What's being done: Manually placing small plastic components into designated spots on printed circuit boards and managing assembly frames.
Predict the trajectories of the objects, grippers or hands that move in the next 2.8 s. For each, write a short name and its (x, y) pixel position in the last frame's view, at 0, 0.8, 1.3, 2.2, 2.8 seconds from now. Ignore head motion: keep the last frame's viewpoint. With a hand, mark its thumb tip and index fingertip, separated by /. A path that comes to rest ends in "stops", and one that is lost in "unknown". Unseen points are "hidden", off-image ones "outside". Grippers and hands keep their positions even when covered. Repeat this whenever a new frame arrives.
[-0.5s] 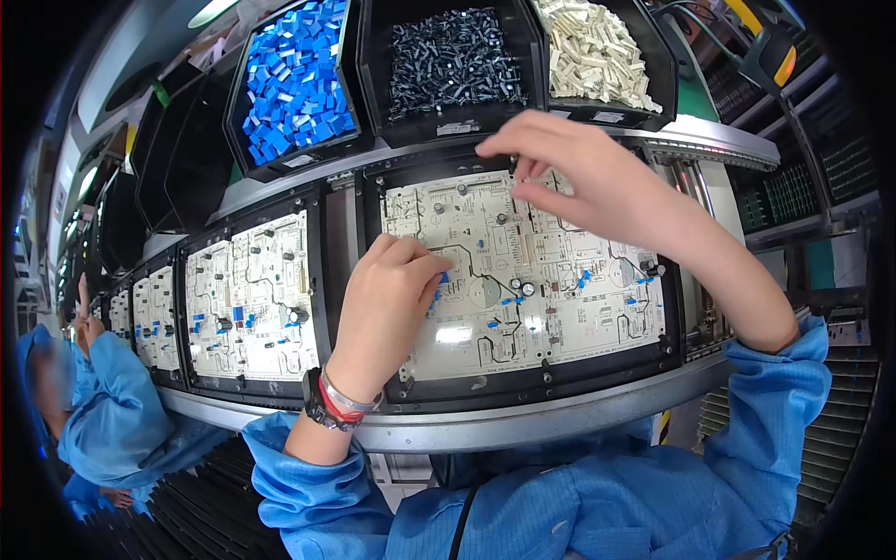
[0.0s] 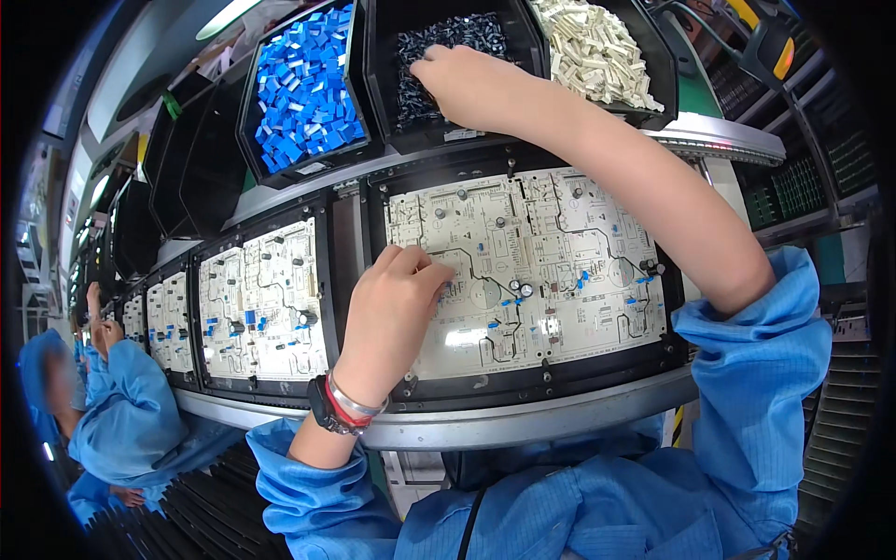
black assembly frame with white circuit boards: (524, 273) (524, 273) (524, 273) (538, 320) (503, 391)
small black plastic component: hidden (450, 67) (464, 59) (379, 108) (222, 259)
left hand: (437, 290)/(446, 276) (428, 291)/(444, 280) (421, 291)/(438, 281) (382, 331)/(423, 309) (351, 367)/(344, 352)
right hand: (439, 94)/(431, 82) (459, 68)/(448, 62) (474, 59)/(465, 60) (201, 111)/(210, 100) (225, 291)/(221, 249)

